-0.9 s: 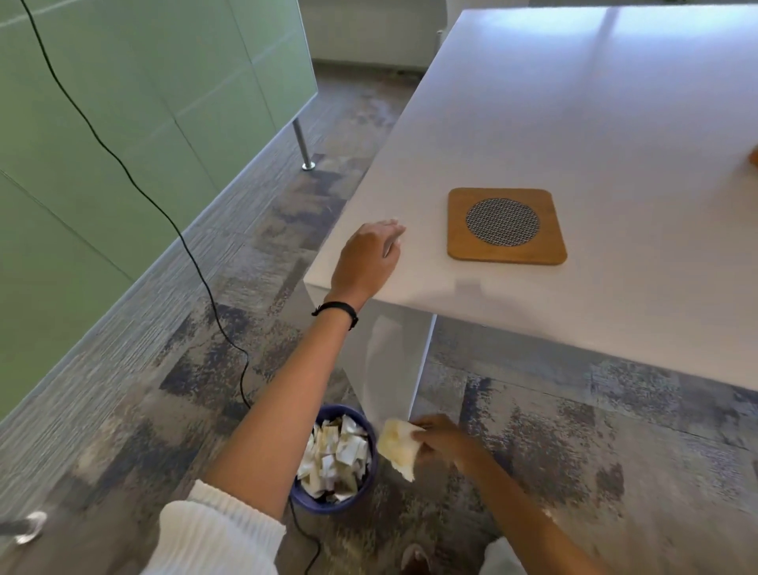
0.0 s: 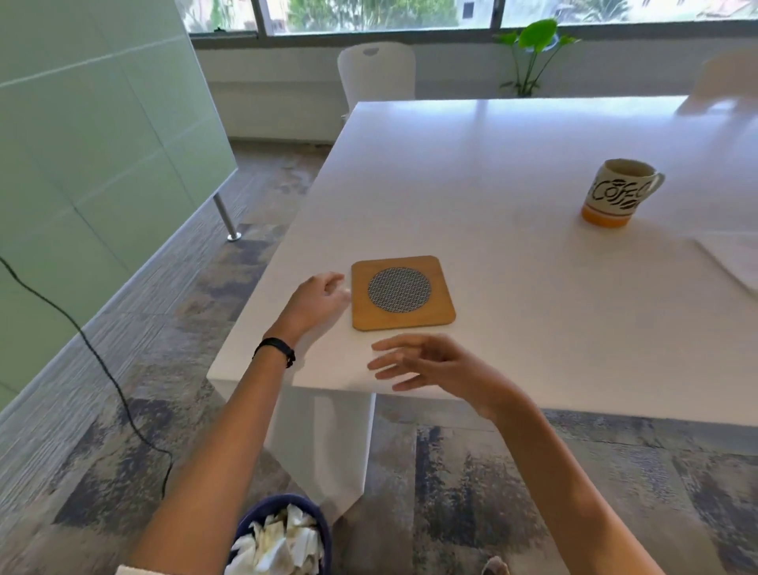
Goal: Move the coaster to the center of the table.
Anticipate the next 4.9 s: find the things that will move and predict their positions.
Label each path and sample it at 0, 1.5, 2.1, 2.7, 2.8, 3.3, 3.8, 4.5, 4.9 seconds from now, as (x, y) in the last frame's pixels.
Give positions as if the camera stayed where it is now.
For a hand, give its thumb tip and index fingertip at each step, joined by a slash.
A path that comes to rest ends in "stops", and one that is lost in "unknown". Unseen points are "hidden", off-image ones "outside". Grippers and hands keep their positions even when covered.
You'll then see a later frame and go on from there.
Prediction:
square wooden coaster with mesh center: (400, 290) (402, 291) (430, 287) (531, 292) (537, 295) (547, 300) (546, 302) (545, 304) (541, 307)
left hand: (347, 291)/(342, 275) (361, 260)/(351, 254) (394, 254)/(398, 249) (488, 252)/(493, 249) (495, 253)/(500, 251) (502, 256)/(506, 252) (502, 256)/(506, 251) (503, 258)/(506, 252) (509, 241)/(516, 232)
right hand: (396, 359)/(376, 351) (454, 266)/(448, 252) (485, 253)/(474, 241) (575, 252)/(564, 249) (581, 255)/(569, 253) (588, 255)/(575, 250) (592, 257)/(579, 251) (594, 257)/(582, 251) (613, 246)/(600, 241)

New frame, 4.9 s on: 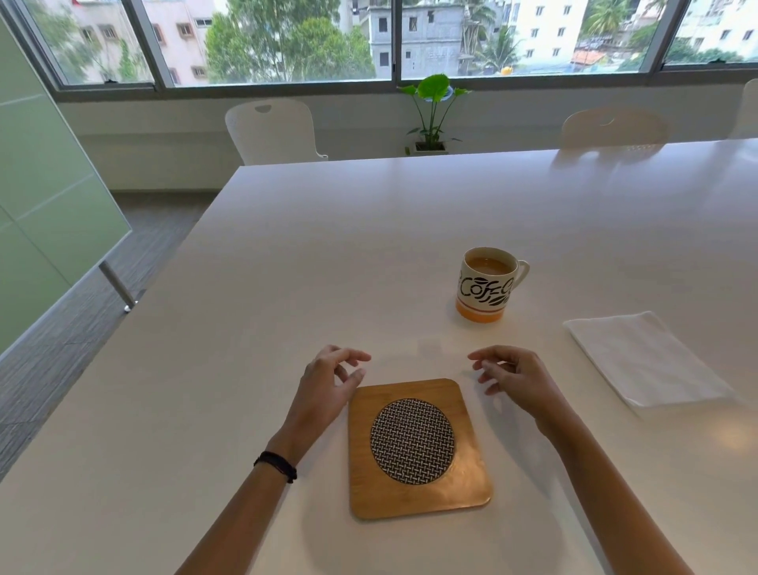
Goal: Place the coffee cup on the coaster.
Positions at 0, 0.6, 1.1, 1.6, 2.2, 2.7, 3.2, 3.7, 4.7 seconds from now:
coffee mug with orange base: (486, 285) (486, 285) (486, 283) (488, 284) (468, 289) (433, 321) (409, 380) (414, 397) (416, 405)
left hand: (363, 369)/(372, 355) (456, 327)/(444, 294) (496, 302)/(461, 259) (506, 299)/(473, 255) (482, 307)/(453, 258) (442, 339)/(419, 285) (426, 401)/(400, 333) (431, 423)/(406, 345) (433, 441)/(411, 351)
right hand: (483, 361)/(468, 355) (532, 297)/(533, 283) (531, 271)/(523, 268) (527, 271)/(520, 266) (510, 269)/(504, 272) (482, 299)/(478, 302) (469, 358)/(460, 359) (474, 377)/(461, 374) (465, 387)/(453, 373)

